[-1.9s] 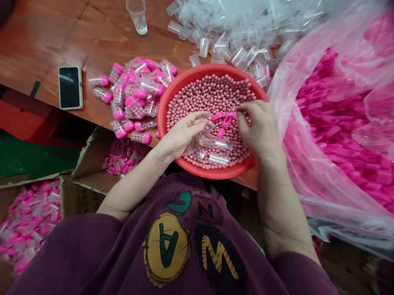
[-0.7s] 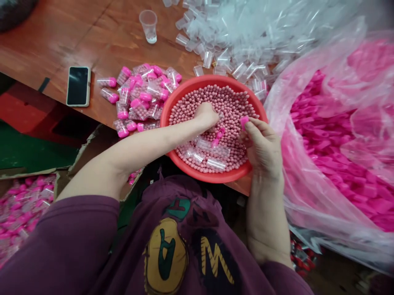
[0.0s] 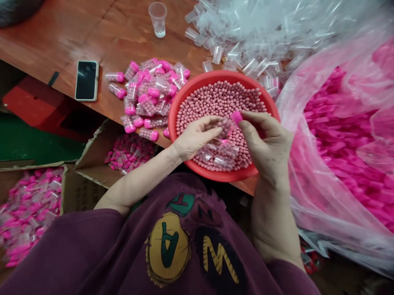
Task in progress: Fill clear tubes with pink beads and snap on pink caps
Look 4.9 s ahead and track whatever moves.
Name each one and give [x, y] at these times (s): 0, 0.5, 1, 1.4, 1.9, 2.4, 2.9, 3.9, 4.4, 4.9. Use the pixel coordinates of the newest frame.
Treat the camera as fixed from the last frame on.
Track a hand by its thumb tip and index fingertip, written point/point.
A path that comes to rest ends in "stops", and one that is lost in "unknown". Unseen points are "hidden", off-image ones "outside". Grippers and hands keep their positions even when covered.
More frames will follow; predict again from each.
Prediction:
clear plastic tube: [224, 126] [218, 131] [216, 130] [215, 133] [212, 134] hidden hidden hidden hidden hidden
pink plastic cap: [237, 118] [228, 125] [225, 127] [224, 130] [221, 130] hidden hidden hidden hidden hidden
clear plastic tube: hidden hidden hidden hidden hidden [212, 142] hidden hidden [238, 119] [227, 131]
pink plastic cap: [229, 134] [229, 134] [229, 134] [229, 134] [229, 134] [229, 134] [225, 135] [216, 146] stops
left hand: [227, 126]/[226, 120] [226, 131]/[225, 126] [225, 127]/[225, 125] [233, 131]/[225, 131] [232, 133]/[225, 131] [172, 83]/[183, 66] [212, 134]/[222, 136] [223, 130]/[226, 131] [242, 124]/[244, 120] [228, 134]/[238, 123]
right hand: [237, 120]/[236, 114] [230, 128]/[225, 126] [229, 137]/[225, 119] [209, 147]/[219, 120] [206, 137]/[218, 122] [236, 135]/[231, 135] [223, 137]/[224, 129] [321, 137]/[314, 129] [305, 131]/[319, 130] [256, 126]/[253, 109]

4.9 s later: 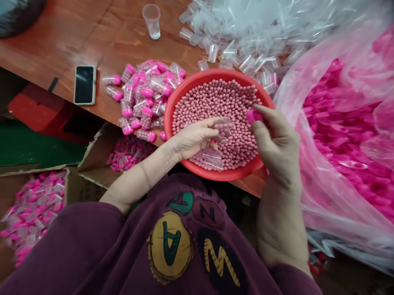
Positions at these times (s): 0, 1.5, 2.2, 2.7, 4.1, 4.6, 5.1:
clear plastic tube: [222, 129] [213, 129] [211, 131] [210, 131] hidden hidden hidden
pink plastic cap: [252, 116] [221, 125] [220, 128] [219, 128] hidden hidden hidden
clear plastic tube: hidden hidden hidden hidden [224, 119] [237, 119] hidden
left hand: [223, 132]/[233, 120] [221, 128]/[225, 125] [228, 129]/[225, 128] [227, 127]/[223, 128] [227, 128]/[227, 120] [242, 127]/[246, 114] [216, 112]/[217, 115]
right hand: [251, 123]/[247, 106] [228, 129]/[221, 122] [229, 130]/[232, 114] [205, 138]/[215, 115] [229, 112]/[236, 115] [231, 113]/[237, 120] [198, 147]/[198, 144]

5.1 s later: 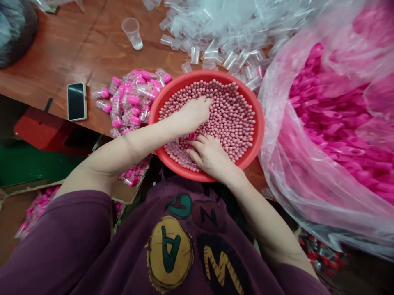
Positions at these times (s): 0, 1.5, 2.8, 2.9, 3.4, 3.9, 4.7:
clear plastic tube: hidden [183, 127] [194, 133] [197, 130] [193, 130] [195, 133] [200, 134]
pink plastic cap: [192, 136] [192, 136] [202, 124] [203, 124] [198, 125] [202, 133] [208, 129]
left hand: [201, 113]/[204, 116] [185, 111]/[192, 117] [205, 127]/[204, 126] [204, 127]/[204, 123] [201, 124]/[207, 120] [212, 136]/[208, 136] [206, 129]/[207, 138]
right hand: [186, 149]/[187, 146] [199, 150]/[199, 146] [205, 126]/[203, 119] [208, 126]/[204, 116] [204, 129]/[197, 123] [208, 123]/[201, 124] [194, 142]/[205, 116]

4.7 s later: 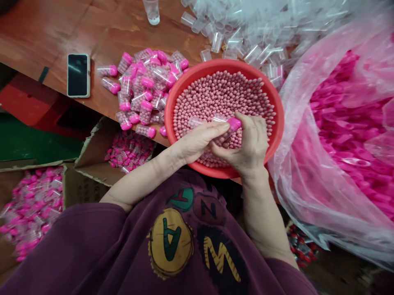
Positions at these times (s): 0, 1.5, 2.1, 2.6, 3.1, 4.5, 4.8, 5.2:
clear plastic tube: [220, 120] [216, 121] [231, 120] [248, 119] [229, 121] [219, 123] [217, 126] [222, 126]
left hand: [231, 124]/[232, 134] [175, 78]/[172, 46] [220, 117]/[218, 123] [247, 129]/[243, 127] [232, 129]/[232, 121] [223, 126]/[225, 119] [223, 129]/[224, 120] [224, 125]/[226, 119]
right hand: [212, 137]/[231, 110] [216, 125]/[216, 120] [245, 134]/[241, 122] unknown

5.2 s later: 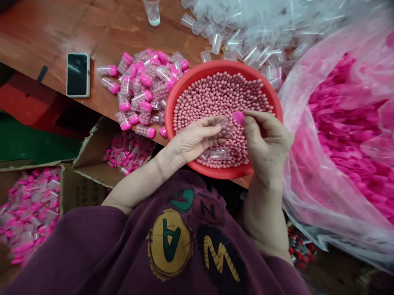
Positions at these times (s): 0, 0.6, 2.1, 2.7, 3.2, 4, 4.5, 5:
clear plastic tube: [223, 127] [220, 126] [219, 133] [212, 133] hidden hidden hidden hidden
pink plastic cap: [239, 118] [229, 122] [229, 130] [221, 128] hidden hidden hidden hidden
clear plastic tube: [207, 122] [207, 122] [207, 122] [207, 122] [210, 126] [244, 135] [237, 106] [234, 105]
left hand: [225, 126]/[226, 120] [228, 127]/[229, 121] [234, 127]/[227, 126] [236, 127]/[228, 133] [162, 85]/[160, 63] [237, 134]/[263, 113] [231, 117]/[231, 122] [231, 107]/[239, 108]
right hand: [245, 116]/[239, 113] [235, 123]/[227, 122] [212, 145]/[222, 122] [204, 139]/[220, 122] [210, 128]/[205, 119] [243, 117]/[233, 129] [318, 121]/[324, 119] [317, 134]/[334, 137]

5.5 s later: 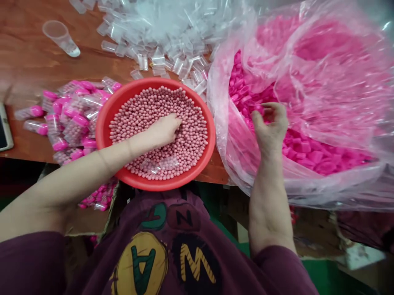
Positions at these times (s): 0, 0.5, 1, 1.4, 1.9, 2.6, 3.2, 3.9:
clear plastic tube: [167, 118] [162, 128] [158, 138] [159, 144] [156, 143] [153, 142] [125, 111] [83, 97]
pink plastic cap: [259, 110] [192, 118] [158, 132] [161, 139] [162, 138] [156, 136] [131, 105] [92, 91]
left hand: [173, 131]/[176, 133] [166, 131]/[170, 125] [160, 137]/[166, 132] [165, 140]/[171, 135] [164, 139]/[169, 136] [158, 134]/[163, 132] [141, 109]/[130, 114] [93, 87]/[96, 87]
right hand: [254, 109]/[262, 105] [179, 126]/[191, 111] [160, 135]/[158, 130] [162, 145]/[157, 144] [164, 152]/[155, 136] [150, 153]/[155, 134] [126, 130]/[128, 106] [157, 140]/[151, 121]

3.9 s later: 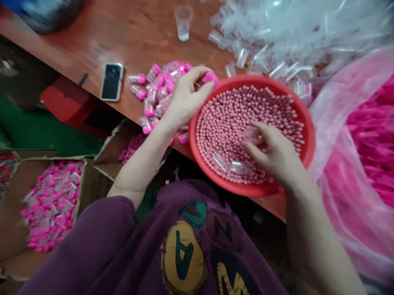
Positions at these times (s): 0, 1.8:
clear plastic tube: [251, 134] [273, 131]
left hand: [214, 76]/[215, 77] [276, 139]/[279, 136]
right hand: [239, 144]/[243, 124] [373, 149]/outside

